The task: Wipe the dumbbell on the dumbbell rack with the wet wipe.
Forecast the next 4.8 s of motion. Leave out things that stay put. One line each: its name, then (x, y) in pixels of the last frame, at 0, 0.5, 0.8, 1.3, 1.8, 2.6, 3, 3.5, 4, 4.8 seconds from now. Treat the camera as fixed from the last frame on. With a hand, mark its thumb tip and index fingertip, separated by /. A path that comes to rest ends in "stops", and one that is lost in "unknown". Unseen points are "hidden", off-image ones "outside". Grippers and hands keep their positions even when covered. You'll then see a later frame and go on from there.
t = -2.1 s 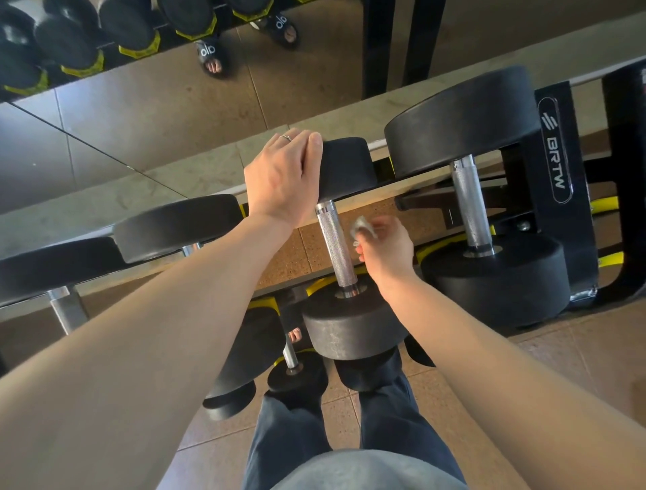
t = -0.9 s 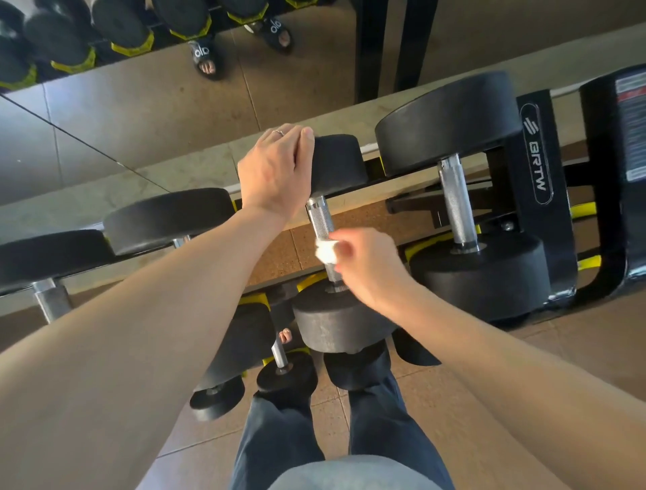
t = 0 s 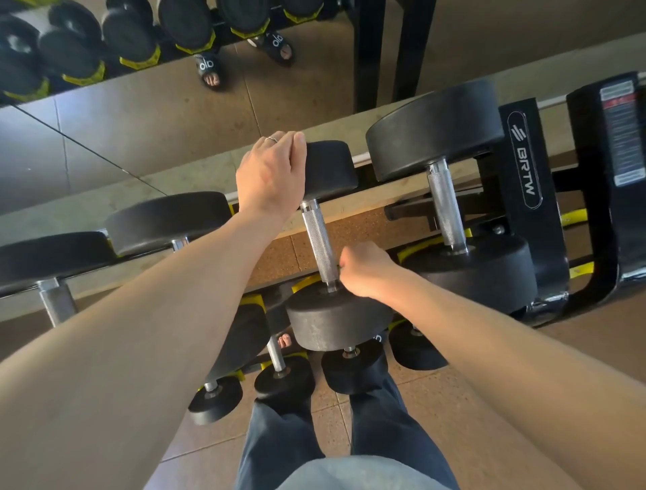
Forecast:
white wet wipe: (311, 293) (306, 293) (339, 268) (335, 265) (485, 163) (415, 175) (423, 168) (473, 186) (460, 159) (461, 157)
left hand: (291, 136)/(297, 159) (289, 136)/(295, 161) (290, 135)/(298, 160) (304, 133)/(306, 154) (447, 91)/(440, 96) (445, 87)/(435, 102) (442, 87)/(435, 103) (444, 88)/(436, 102) (441, 89)/(433, 104) (439, 89)/(430, 102)
right hand: (347, 270)/(348, 273) (319, 287)/(304, 286) (340, 261)/(337, 264) (347, 259)/(337, 248) (494, 169)/(488, 156) (429, 215)/(406, 186) (449, 183)/(435, 175) (483, 195)/(479, 184) (459, 167)/(458, 153) (459, 169)/(464, 155)

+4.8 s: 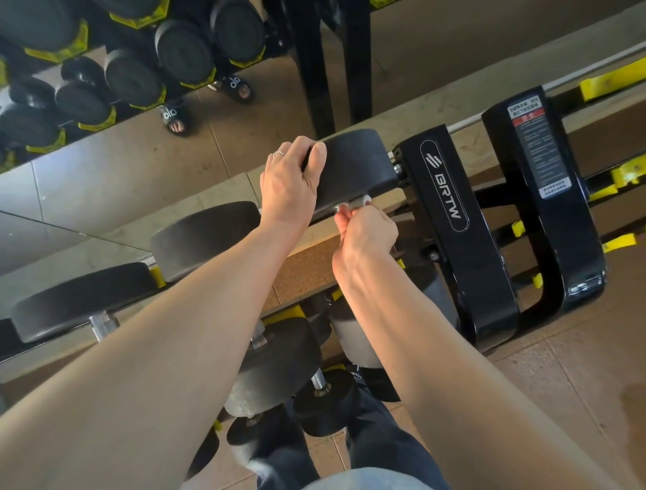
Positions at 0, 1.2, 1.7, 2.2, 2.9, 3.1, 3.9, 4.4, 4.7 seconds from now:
white wet wipe: (356, 203) (381, 205) (331, 216) (366, 221) (376, 215) (367, 229) (383, 249) (360, 292) (377, 267)
left hand: (314, 146)/(318, 155) (314, 146)/(318, 155) (316, 146)/(319, 155) (315, 146)/(319, 158) (314, 147)/(318, 158) (314, 147)/(318, 158) (316, 143)/(312, 148) (332, 162)/(299, 136) (340, 164)/(298, 136)
right hand: (353, 216)/(362, 199) (394, 213)/(384, 198) (342, 243)/(327, 228) (375, 217)/(369, 217) (397, 223)/(373, 208) (375, 227)/(365, 228) (397, 244)/(386, 253) (370, 284)/(359, 290) (390, 248)/(370, 256)

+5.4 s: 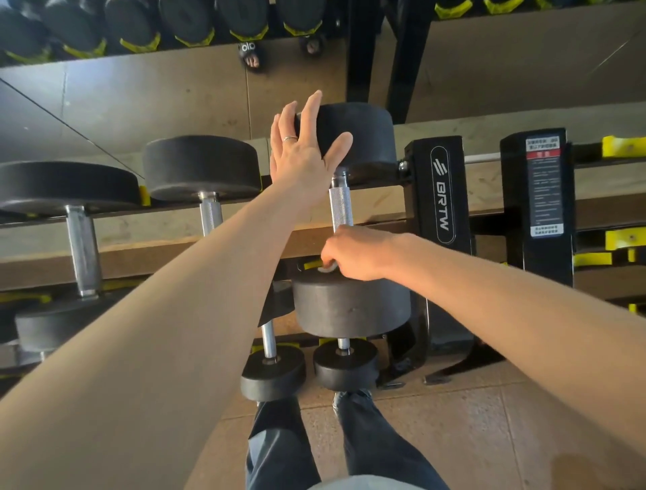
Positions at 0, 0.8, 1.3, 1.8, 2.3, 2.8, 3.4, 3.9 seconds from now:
white wet wipe: (328, 267) (335, 258) (368, 248) (329, 253) (373, 347) (351, 344) (350, 310) (348, 307)
left hand: (343, 130)/(315, 94) (343, 130)/(317, 95) (343, 129)/(315, 95) (342, 149)/(318, 108) (307, 310)/(314, 293) (297, 325)/(298, 316) (336, 294)/(340, 280) (333, 293)/(340, 277)
right hand: (339, 262)/(330, 268) (350, 245)/(339, 251) (373, 239)/(377, 250) (354, 259)/(342, 242) (386, 359)/(389, 344) (358, 347)/(358, 338) (354, 311)/(351, 311) (351, 307)/(348, 301)

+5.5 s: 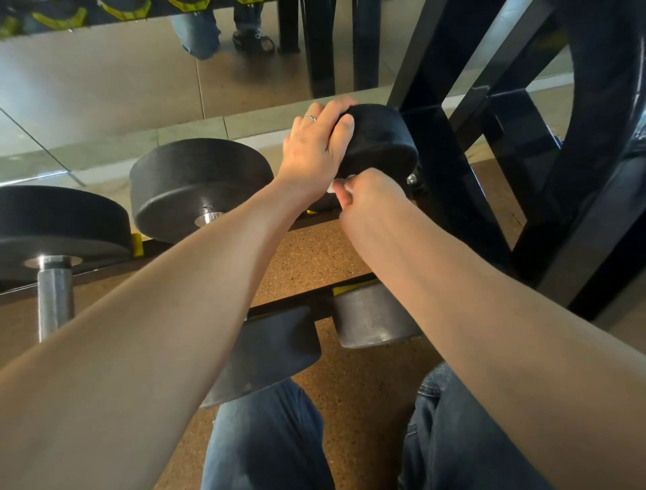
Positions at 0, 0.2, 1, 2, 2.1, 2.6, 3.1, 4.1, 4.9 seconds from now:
white wet wipe: hidden (361, 174) (338, 210) (347, 226) (351, 228) (387, 203) (381, 225) (394, 190) (361, 264)

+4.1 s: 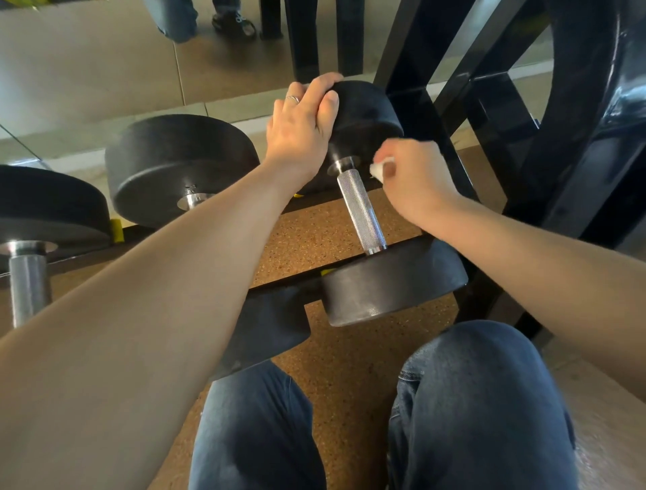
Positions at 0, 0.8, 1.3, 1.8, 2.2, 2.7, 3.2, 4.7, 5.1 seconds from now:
white wet wipe: (381, 170) (348, 243) (365, 185) (378, 207) (383, 211) (383, 196) (373, 227) hidden hidden
left hand: (323, 93)/(330, 80) (323, 92)/(331, 79) (324, 91)/(332, 76) (309, 146)/(303, 158) (361, 212)/(356, 227) (326, 218)/(330, 232) (329, 229)/(318, 203) (317, 208)/(312, 167) (287, 192)/(305, 171)
right hand: (391, 164)/(378, 169) (343, 228)/(332, 239) (361, 178)/(342, 182) (388, 201)/(381, 195) (376, 204)/(368, 205) (390, 189)/(383, 182) (372, 211)/(374, 212) (398, 235)/(392, 234) (345, 241)/(350, 244)

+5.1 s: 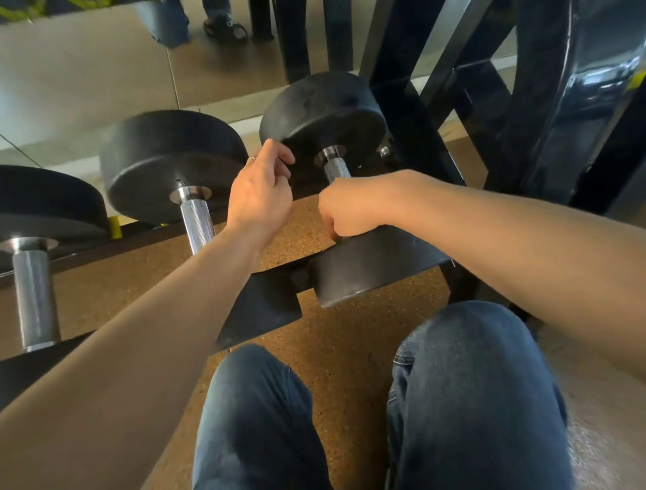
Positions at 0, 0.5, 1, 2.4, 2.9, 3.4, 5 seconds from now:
white wet wipe: hidden (305, 177) (218, 205) (150, 230) (198, 194) (158, 192) (223, 218)
left hand: (274, 181)/(290, 160) (229, 129)/(229, 120) (149, 118)/(155, 109) (126, 126)/(154, 107) (125, 123)/(154, 107) stops
right hand: (331, 225)/(338, 229) (320, 174)/(303, 164) (223, 212)/(226, 193) (163, 205)/(160, 203) (208, 174)/(225, 190) (162, 190)/(168, 180) (212, 207)/(216, 204)

